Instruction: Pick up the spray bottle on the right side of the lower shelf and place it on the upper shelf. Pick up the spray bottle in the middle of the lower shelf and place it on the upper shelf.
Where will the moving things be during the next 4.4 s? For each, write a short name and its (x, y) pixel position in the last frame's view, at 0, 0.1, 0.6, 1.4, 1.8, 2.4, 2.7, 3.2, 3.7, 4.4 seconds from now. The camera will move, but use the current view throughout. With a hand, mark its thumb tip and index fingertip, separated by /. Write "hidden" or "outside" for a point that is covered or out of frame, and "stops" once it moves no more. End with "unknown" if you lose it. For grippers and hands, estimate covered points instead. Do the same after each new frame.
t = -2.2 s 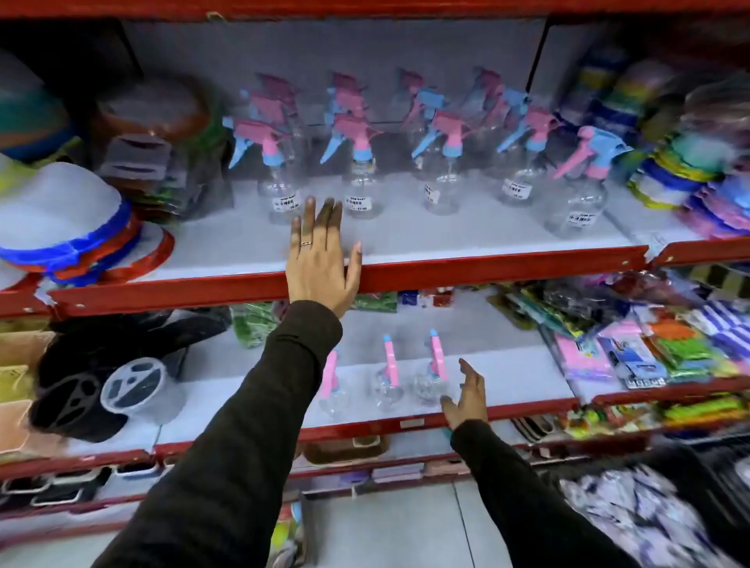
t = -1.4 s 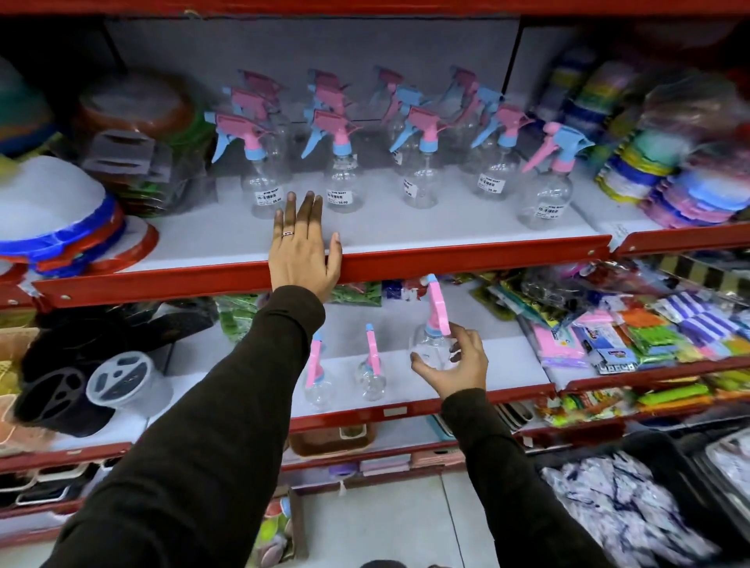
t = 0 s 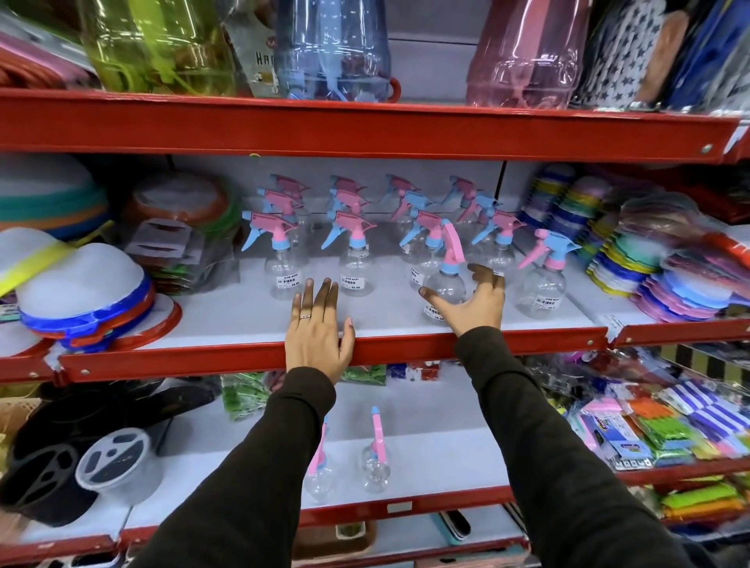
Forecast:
clear spray bottle with pink head and blue trigger: (376, 456) (376, 456) (376, 456) (376, 456) (376, 456) (378, 448) (381, 443) (382, 376) (351, 274) (353, 282)
left hand: (346, 319)/(329, 289) (346, 319)/(329, 289) (346, 319)/(330, 290) (346, 321)/(328, 290) (316, 326)/(304, 292) (275, 332)/(265, 303) stops
right hand: (424, 288)/(466, 272) (427, 288)/(460, 279) (426, 286)/(461, 271) (436, 291)/(462, 270) (418, 379)/(419, 364) (355, 482)/(377, 453) (365, 468)/(387, 443) (364, 407)/(392, 377) (336, 294)/(367, 274) (331, 296)/(373, 285)

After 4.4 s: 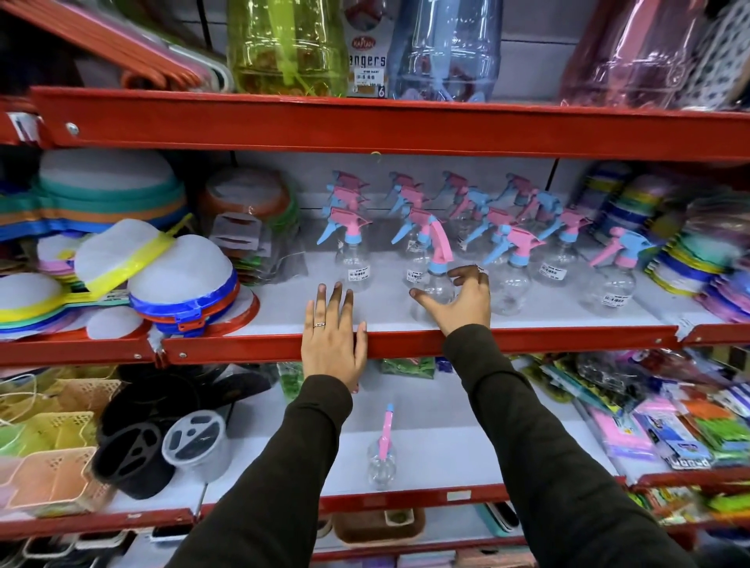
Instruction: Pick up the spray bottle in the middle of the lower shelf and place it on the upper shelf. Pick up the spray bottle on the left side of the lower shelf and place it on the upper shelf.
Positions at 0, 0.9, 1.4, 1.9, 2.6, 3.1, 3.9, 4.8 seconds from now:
clear spray bottle with pink head and blue trigger: (383, 452) (383, 452) (383, 452) (385, 448) (384, 422) (374, 315) (358, 277) (356, 276)
left hand: (358, 324)/(345, 297) (360, 323)/(344, 296) (324, 335)/(305, 302) (311, 345)/(291, 318) (312, 345)/(291, 319) stops
right hand: (413, 290)/(449, 279) (420, 290)/(446, 268) (402, 340)/(409, 333) (371, 485)/(379, 460) (362, 453)/(386, 420) (351, 345)/(379, 311) (339, 299)/(367, 274) (338, 297)/(367, 274)

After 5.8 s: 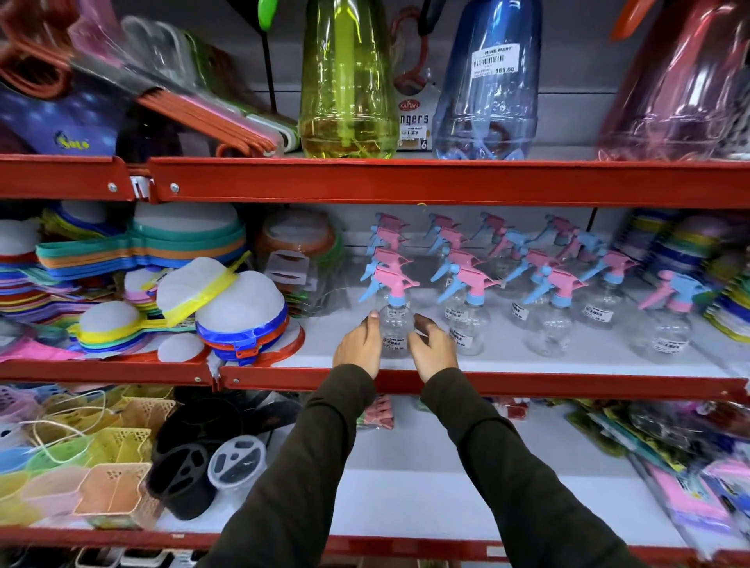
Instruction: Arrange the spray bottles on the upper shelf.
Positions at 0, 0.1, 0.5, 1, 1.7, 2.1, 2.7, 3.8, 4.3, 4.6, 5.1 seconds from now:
clear spray bottle with pink head and blue trigger: (553, 314) (553, 314) (553, 314) (553, 314) (553, 314) (553, 314) (553, 314) (561, 321) (578, 319) stops
left hand: (373, 312)/(379, 330) (373, 314)/(379, 330) (365, 321)/(367, 318) (459, 318)/(449, 325) (464, 323)/(470, 345) (480, 331)/(454, 318) (583, 308)/(535, 314) (574, 324)/(536, 321) (553, 321)/(525, 311) (647, 338)/(637, 329) (679, 324)/(645, 327)
right hand: (411, 333)/(412, 317) (410, 334)/(413, 317) (442, 335)/(443, 317) (489, 327)/(493, 312) (499, 333)/(493, 316) (527, 342)/(516, 324) (585, 343)/(579, 313) (582, 347)/(574, 319) (615, 342)/(599, 318) (695, 355)/(694, 330) (698, 350)/(689, 327)

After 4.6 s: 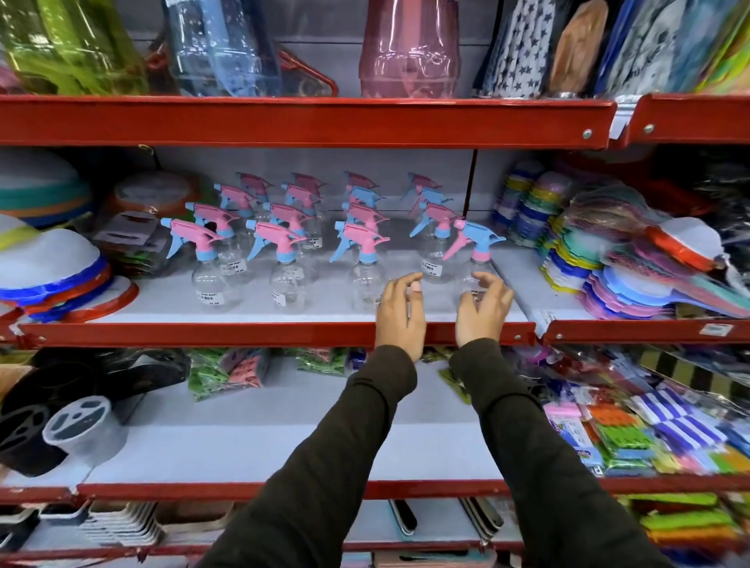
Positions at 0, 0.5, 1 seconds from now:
clear spray bottle with blue head and pink trigger: (477, 268) (467, 271) (443, 272)
left hand: (413, 285)/(420, 278) (460, 273)/(450, 279) (439, 275)/(427, 283)

